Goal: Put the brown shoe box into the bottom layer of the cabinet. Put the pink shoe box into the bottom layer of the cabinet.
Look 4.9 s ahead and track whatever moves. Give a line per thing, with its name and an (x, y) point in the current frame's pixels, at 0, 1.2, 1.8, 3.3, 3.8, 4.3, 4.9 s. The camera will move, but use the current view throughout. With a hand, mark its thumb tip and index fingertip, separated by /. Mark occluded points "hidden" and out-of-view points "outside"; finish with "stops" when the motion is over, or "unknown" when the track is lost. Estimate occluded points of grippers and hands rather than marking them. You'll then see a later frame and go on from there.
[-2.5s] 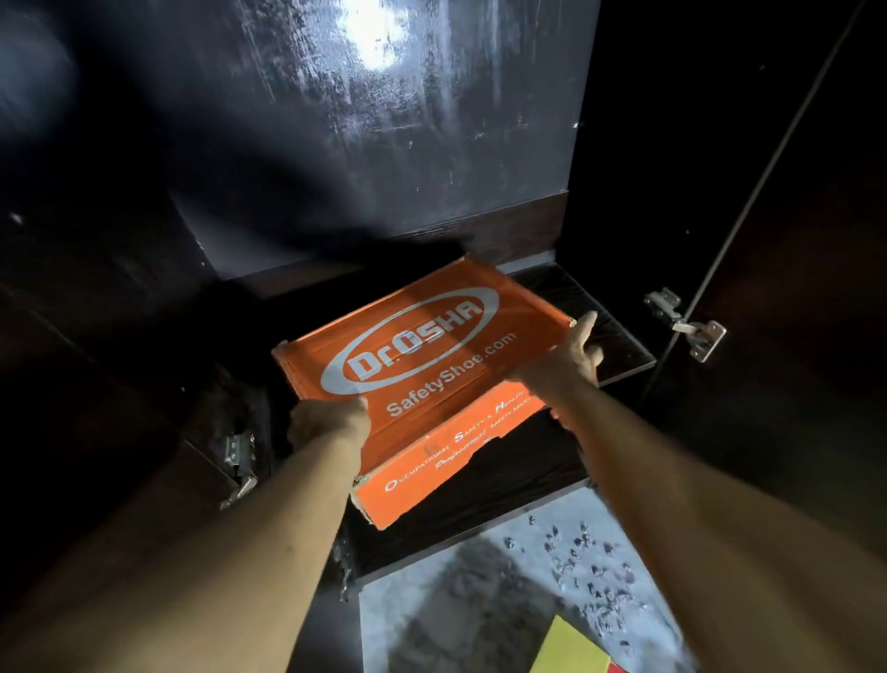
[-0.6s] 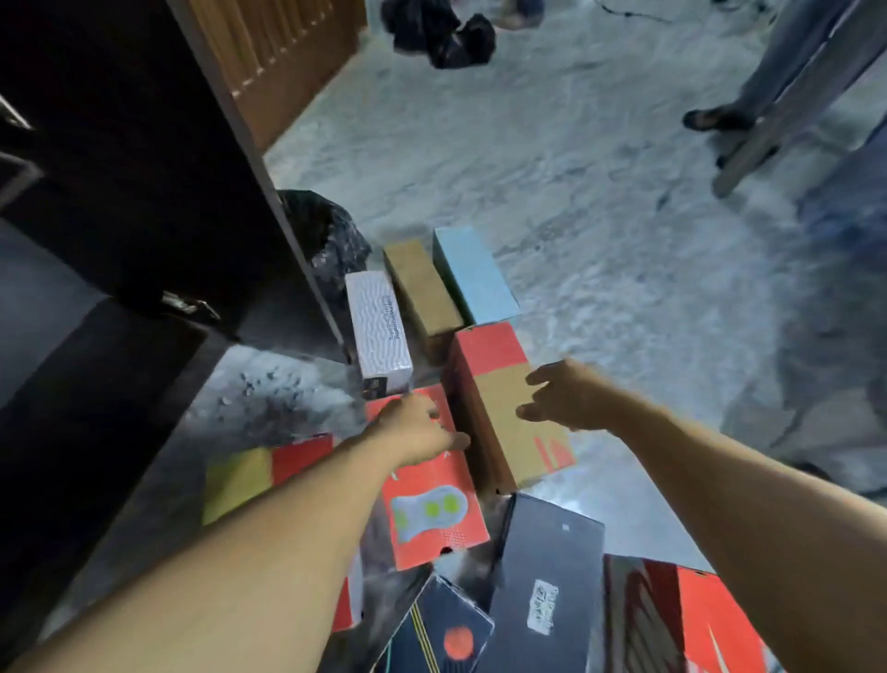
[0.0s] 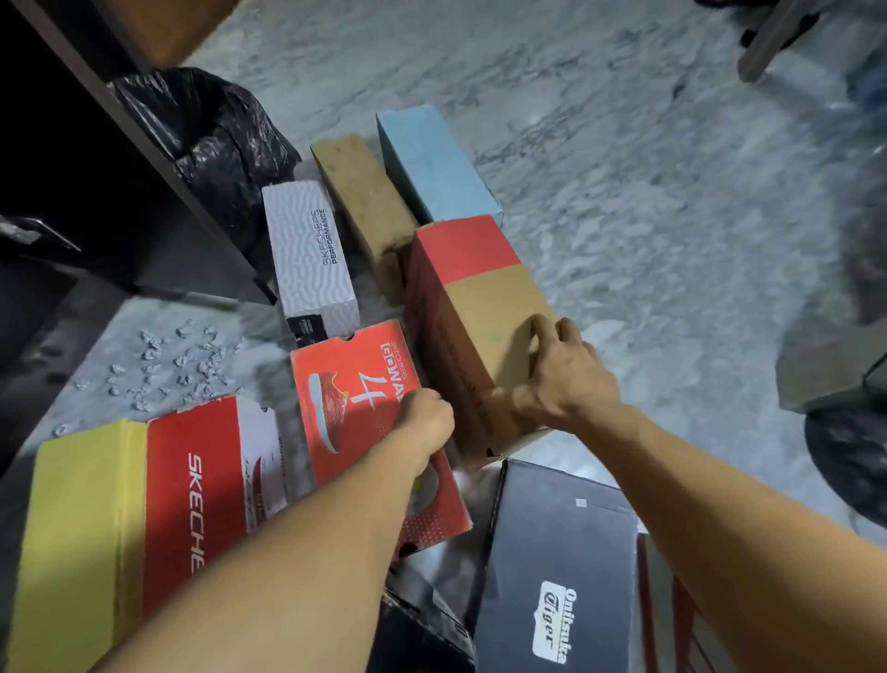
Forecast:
brown and red Skechers shoe box: (485, 326) (370, 248) outside hidden hidden hidden hidden
left hand: (438, 407)/(450, 406) (239, 321)/(231, 341) unknown
right hand: (482, 396)/(527, 341) (488, 116)/(509, 149) unknown

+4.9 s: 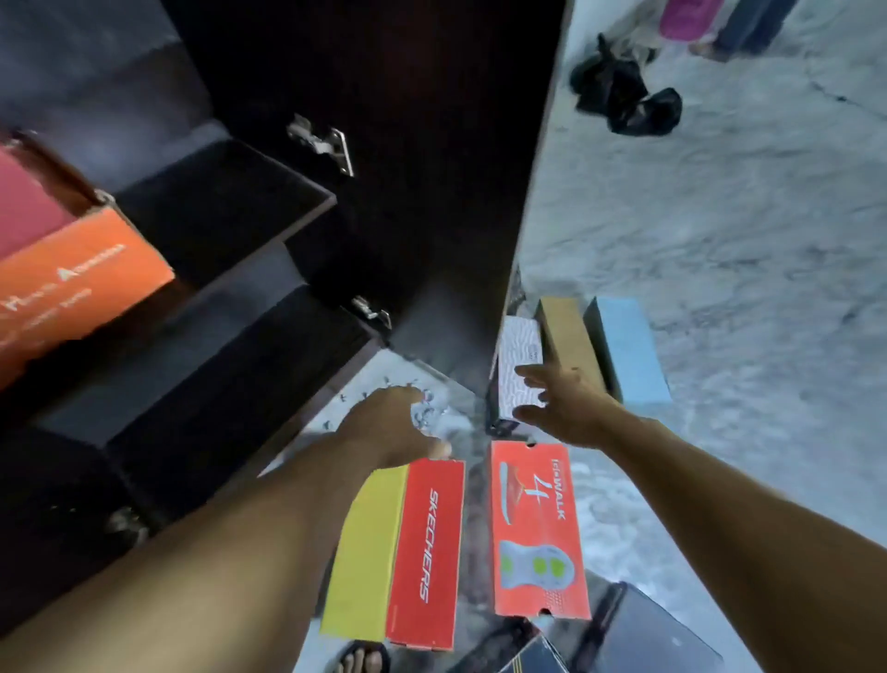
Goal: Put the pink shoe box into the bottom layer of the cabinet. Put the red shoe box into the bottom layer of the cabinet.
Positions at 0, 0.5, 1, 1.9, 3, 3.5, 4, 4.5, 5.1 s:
pink GoWalk 4 shoe box: (536, 527) (536, 527) (543, 530) (537, 464) outside outside outside outside outside
left hand: (451, 448)/(422, 389) (528, 551)/(514, 537) (523, 545)/(502, 536) (492, 481)/(485, 469) outside unknown
right hand: (514, 412)/(515, 371) (580, 538)/(587, 509) (574, 554)/(567, 539) (595, 491)/(601, 407) (105, 0)/(268, 43) outside outside outside (156, 271)/(182, 252)

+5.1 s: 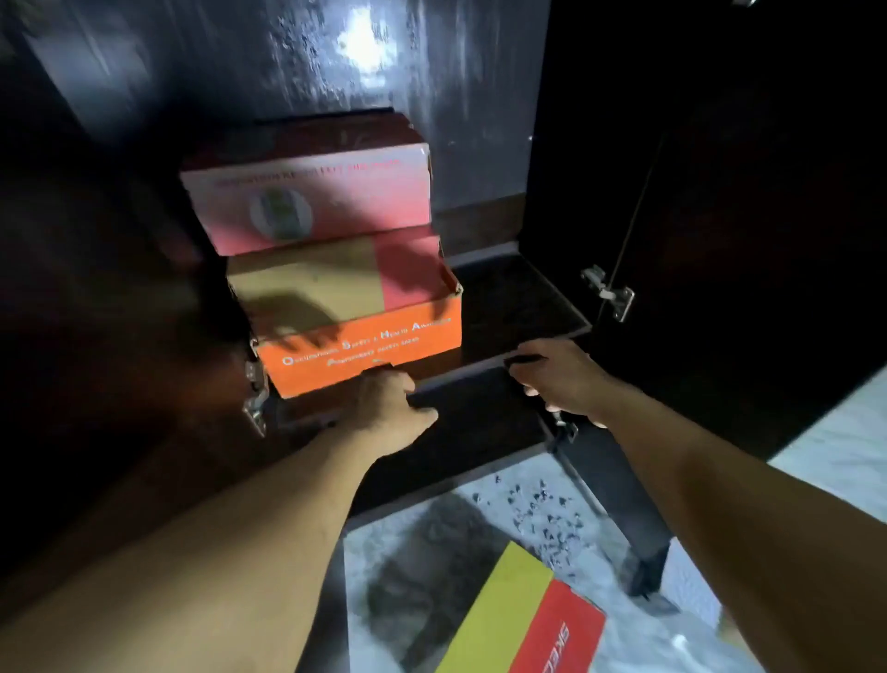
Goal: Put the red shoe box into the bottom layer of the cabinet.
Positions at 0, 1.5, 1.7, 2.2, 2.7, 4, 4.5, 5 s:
red Skechers shoe box: (561, 631) outside outside outside (648, 561) (282, 38) (273, 27) (264, 15)
left hand: (437, 412)/(415, 392) outside outside (523, 646)/outside (471, 529)/(489, 546) unknown
right hand: (510, 368)/(516, 355) (609, 672)/(632, 635) (637, 641)/(670, 636) (748, 581)/(764, 614) (752, 470)/(750, 478) (400, 102)/(417, 93) unknown

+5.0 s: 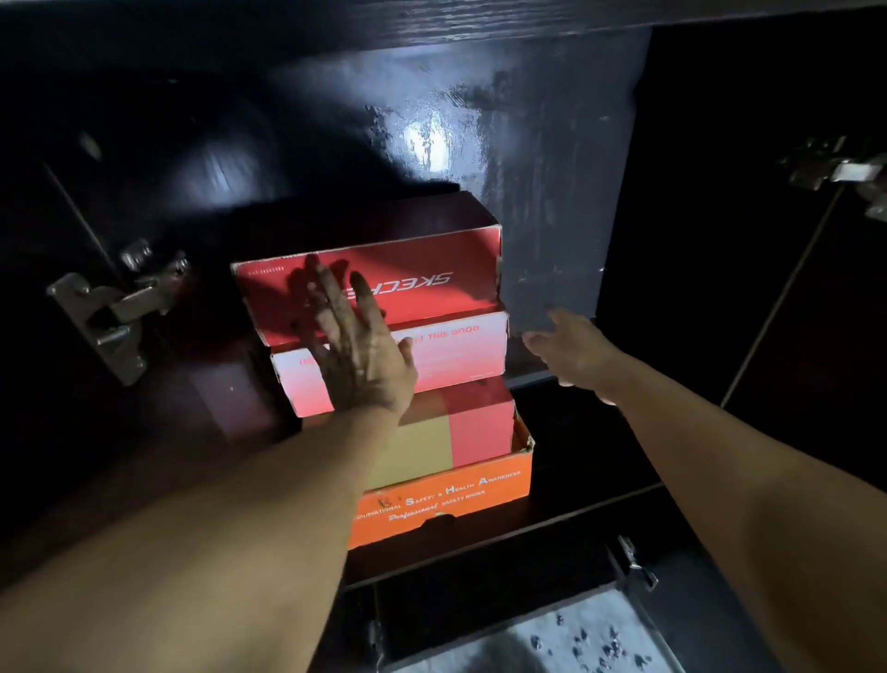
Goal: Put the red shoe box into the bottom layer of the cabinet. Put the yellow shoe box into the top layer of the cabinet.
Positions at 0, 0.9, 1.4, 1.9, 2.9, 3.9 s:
red Skechers shoe box: (371, 275) hidden hidden hidden (415, 291) (415, 291)
yellow shoe box: hidden outside outside outside (601, 564) (512, 218)
left hand: (400, 336)/(348, 278) outside unknown
right hand: (526, 337)/(527, 322) outside outside outside (698, 587)/(720, 487) (637, 195)/(654, 148)

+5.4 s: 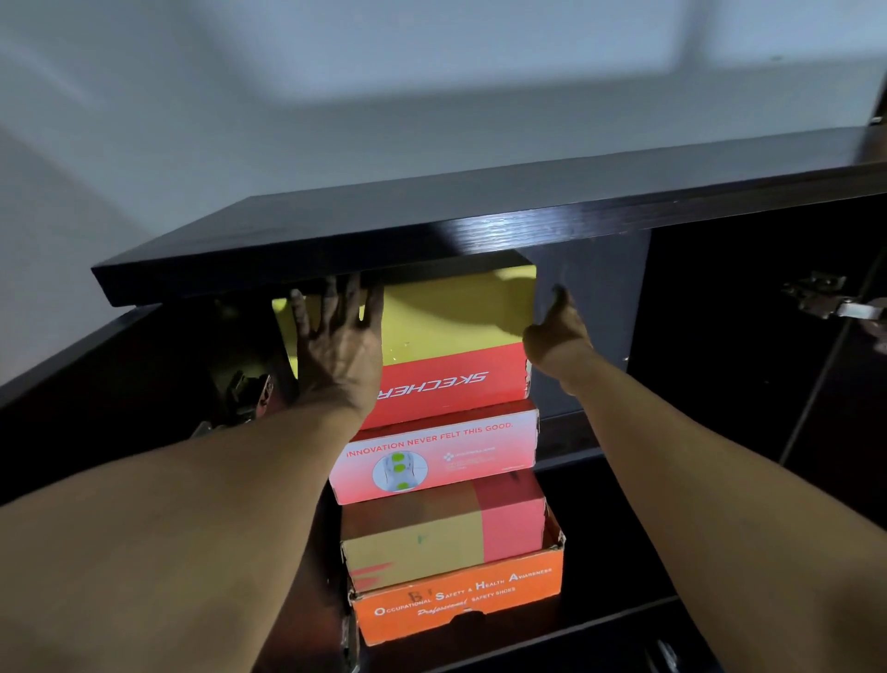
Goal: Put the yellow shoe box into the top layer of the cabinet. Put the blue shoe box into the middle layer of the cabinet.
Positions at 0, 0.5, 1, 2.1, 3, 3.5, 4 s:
right hand: (539, 333)/(555, 288) (499, 340)/(516, 336) (575, 380)/(563, 376) outside outside outside outside

